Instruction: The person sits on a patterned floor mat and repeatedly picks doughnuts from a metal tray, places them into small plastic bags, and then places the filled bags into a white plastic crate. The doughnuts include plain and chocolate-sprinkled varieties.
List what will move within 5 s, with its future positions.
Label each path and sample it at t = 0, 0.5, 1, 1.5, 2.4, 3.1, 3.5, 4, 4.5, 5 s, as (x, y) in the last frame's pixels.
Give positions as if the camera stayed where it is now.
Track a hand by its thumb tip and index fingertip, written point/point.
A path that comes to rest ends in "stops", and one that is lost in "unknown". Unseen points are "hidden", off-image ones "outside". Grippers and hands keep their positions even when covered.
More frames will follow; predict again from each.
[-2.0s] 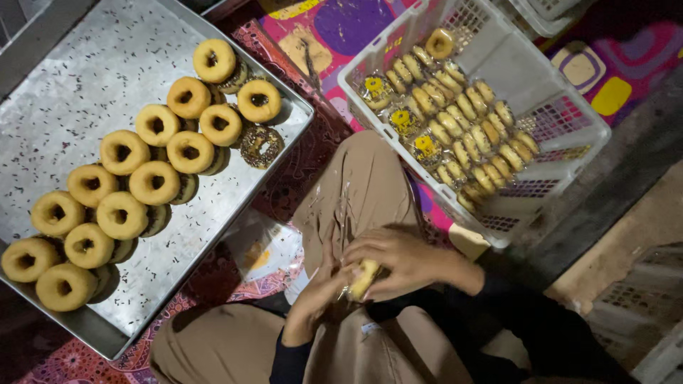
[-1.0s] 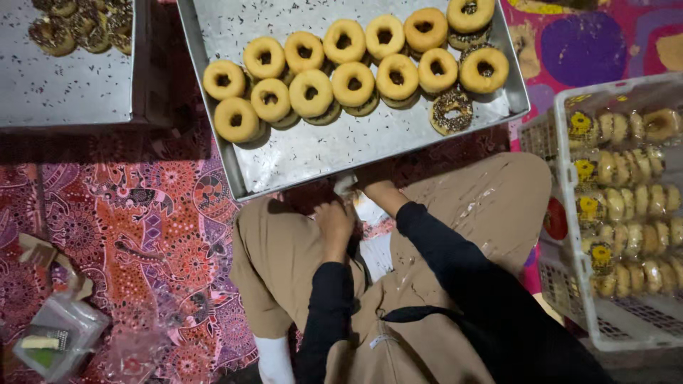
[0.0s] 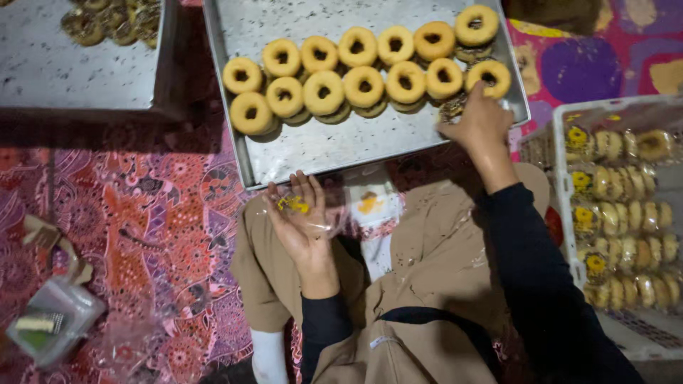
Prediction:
chocolate-sprinkled doughnut: (454, 110) (362, 227) (321, 218) (401, 270) (310, 222) (320, 196) (324, 186) stops
small plastic bag with yellow label: (302, 209) (309, 207) (307, 216) (399, 279) (311, 222) (320, 196) (324, 186) stops
doughnut with sprinkles on one side: (488, 79) (488, 79) (488, 79) (488, 79) (488, 79) (488, 79) (488, 79) (471, 78) (335, 200) (424, 301)
small plastic bag with yellow label: hidden hidden hidden hidden hidden (353, 195) (439, 192) (308, 185) (334, 197) (420, 294)
left hand: (266, 202)/(274, 189) (275, 208)/(285, 188) (303, 218)/(277, 187) (380, 276)/(372, 267) (287, 231)/(286, 224) (334, 199)/(322, 203) (427, 223)/(415, 193) (274, 180)/(287, 165) (309, 191)/(300, 162) (381, 273)/(367, 263)
right hand: (441, 129)/(482, 86) (370, 246)/(405, 162) (348, 237)/(359, 173) (419, 267)/(401, 245) (333, 223)/(331, 217) (361, 202)/(349, 174) (415, 230)/(412, 207) (464, 107)/(483, 70) (362, 235)/(355, 187) (423, 255)/(410, 241)

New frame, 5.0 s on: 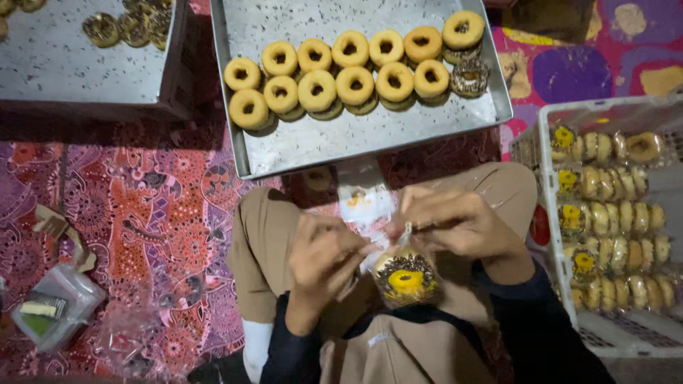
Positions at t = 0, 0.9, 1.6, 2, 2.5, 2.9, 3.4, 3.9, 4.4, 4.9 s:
doughnut with sprinkles on one side: (406, 277) (307, 232) (362, 192) hidden hidden hidden hidden hidden hidden hidden
small plastic bag with yellow label: (403, 273) (309, 234) (362, 191) hidden hidden hidden hidden hidden hidden hidden
doughnut with sprinkles on one side: (431, 78) (431, 78) (431, 78) (431, 78) (440, 85) (431, 94) (342, 201) (378, 273) (362, 237) (324, 252)
small plastic bag with yellow label: hidden hidden hidden (349, 182) (305, 170) (308, 198) (343, 202) (378, 269) (363, 240) (325, 252)
left hand: (368, 253)/(354, 243) (288, 230)/(285, 235) (374, 191)/(377, 195) (298, 172)/(309, 156) (267, 166)/(279, 154) (274, 193)/(285, 180) (306, 194)/(303, 160) (366, 240)/(353, 231) (373, 260)/(358, 262) (299, 219)/(296, 221)
right hand: (408, 236)/(395, 221) (329, 228)/(328, 229) (383, 214)/(378, 209) (405, 182)/(371, 172) (444, 81)/(458, 68) (422, 85)/(454, 85) (367, 227)/(374, 199) (385, 247)/(377, 230) (395, 275)/(379, 250) (408, 214)/(401, 191)

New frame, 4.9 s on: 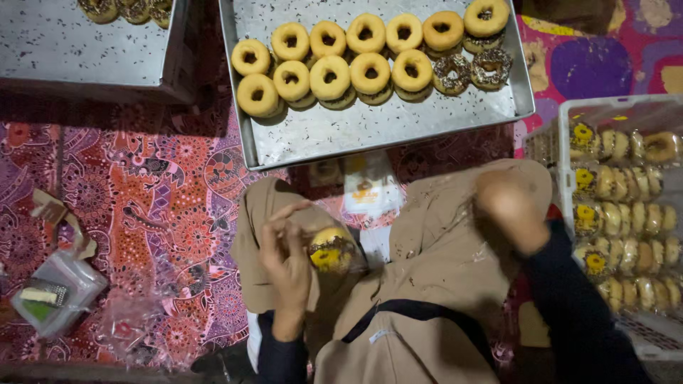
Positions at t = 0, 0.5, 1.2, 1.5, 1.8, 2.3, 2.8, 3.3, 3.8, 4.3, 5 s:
doughnut with sprinkles on one side: (330, 250) (313, 231) (404, 199) (417, 237) (619, 162) (619, 137) stops
small plastic bag with yellow label: (330, 250) (316, 233) (403, 199) (416, 238) (619, 162) (619, 137) stops
left hand: (304, 215)/(301, 217) (293, 232)/(282, 232) (339, 187)/(334, 173) (396, 226)/(407, 223) (459, 230)/(461, 198) (318, 210)/(327, 207) (357, 217)/(347, 206) (385, 214)/(361, 195) (384, 213)/(361, 196) (383, 210)/(362, 200) (365, 188)/(384, 194)
right hand: (414, 211)/(407, 188) (341, 225)/(343, 236) (409, 200)/(409, 183) (416, 266)/(442, 199) (580, 171)/(650, 155) (587, 156)/(579, 155) (395, 185)/(398, 182) (380, 160)/(386, 148) (391, 155)/(397, 155) (415, 160)/(419, 156) (438, 187)/(428, 160)

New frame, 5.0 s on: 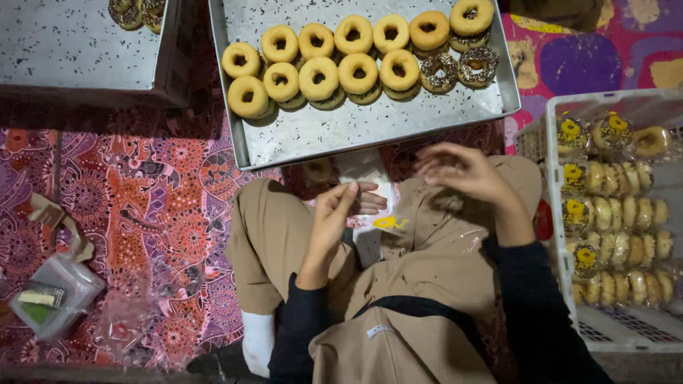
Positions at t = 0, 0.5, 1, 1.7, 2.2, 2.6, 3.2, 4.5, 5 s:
doughnut with sprinkles on one side: (399, 70) (399, 70) (399, 70) (399, 70) (390, 64) (328, 200) (300, 226) (344, 220) (377, 242)
small plastic bag with yellow label: (382, 222) (368, 221) (386, 215) (336, 192) (282, 180) (322, 199) (299, 223) (346, 219) (377, 238)
left hand: (354, 187)/(374, 192) (331, 202)/(353, 191) (351, 203)/(370, 211) (295, 170)/(310, 165) (239, 176)/(263, 163) (293, 197)/(296, 148) (303, 253)/(309, 171) (352, 227)/(341, 198) (366, 225)/(365, 202)
right hand: (427, 184)/(417, 157) (375, 216)/(371, 204) (376, 256)/(380, 231) (347, 236)/(329, 187) (385, 90)/(406, 57) (351, 221)/(354, 186) (339, 247)/(351, 223) (384, 204)/(382, 189) (389, 222)/(384, 210)

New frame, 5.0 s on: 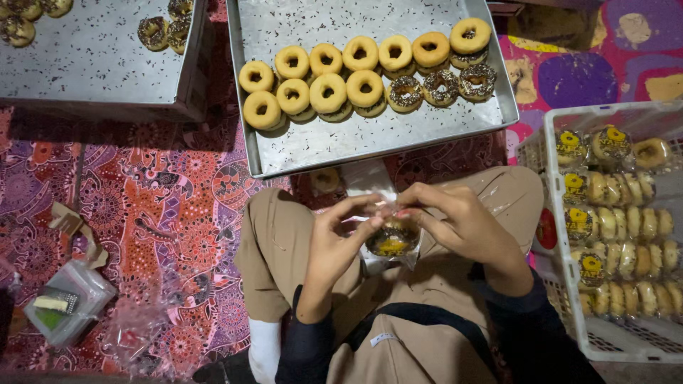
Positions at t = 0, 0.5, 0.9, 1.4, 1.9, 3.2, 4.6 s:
doughnut with sprinkles on one side: (392, 235) (383, 206) (360, 227) (337, 247) (302, 209) hidden hidden
small plastic bag with yellow label: (392, 233) (381, 209) (393, 225) (338, 248) (305, 213) hidden hidden
doughnut with sprinkles on one side: (364, 89) (364, 89) (364, 89) (364, 89) (364, 89) (364, 89) (385, 246)
small plastic bag with yellow label: hidden hidden hidden hidden hidden (304, 185) (385, 248)
left hand: (381, 221)/(380, 200) (375, 229)/(376, 212) (372, 232)/(375, 222) (317, 236)/(326, 237) (290, 229)/(283, 230) (267, 177)/(275, 170) (371, 256)/(369, 250)
right hand: (403, 215)/(399, 204) (402, 238)/(388, 217) (394, 254)/(386, 239) (456, 166)/(452, 151) (328, 219)/(326, 212) (362, 169)/(337, 141) (405, 250)/(393, 238)

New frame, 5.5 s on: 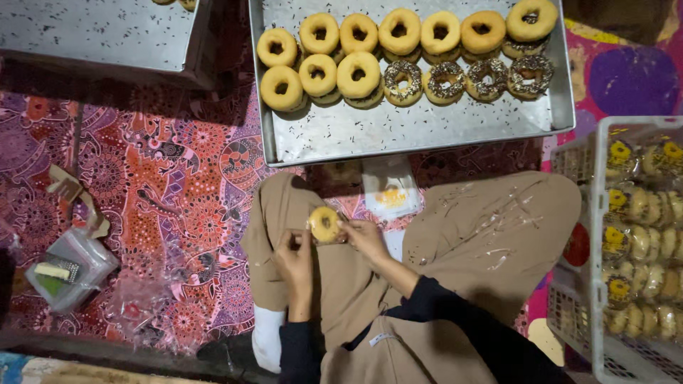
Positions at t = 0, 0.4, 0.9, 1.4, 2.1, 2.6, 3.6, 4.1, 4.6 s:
doughnut with sprinkles on one side: (357, 75) (357, 75) (357, 75) (352, 75) (342, 213) (369, 216) (357, 297) (318, 243) (398, 189)
small plastic bag with yellow label: hidden (371, 179) (444, 177) (271, 203) (332, 199) (367, 213) (358, 288) (322, 243) (395, 188)
left hand: (305, 226)/(302, 233) (327, 179)/(316, 182) (454, 225)/(447, 203) (233, 206)/(250, 192) (305, 200)/(328, 156) (352, 212)/(358, 181) (329, 238)/(330, 235) (300, 246)/(298, 250) (359, 187)/(344, 185)
right hand: (344, 222)/(344, 227) (379, 170)/(372, 144) (429, 220)/(429, 181) (356, 91)/(358, 57) (372, 225)/(370, 200) (396, 233)/(402, 217) (430, 227)/(424, 210) (356, 242)/(356, 241) (395, 209)/(398, 185)

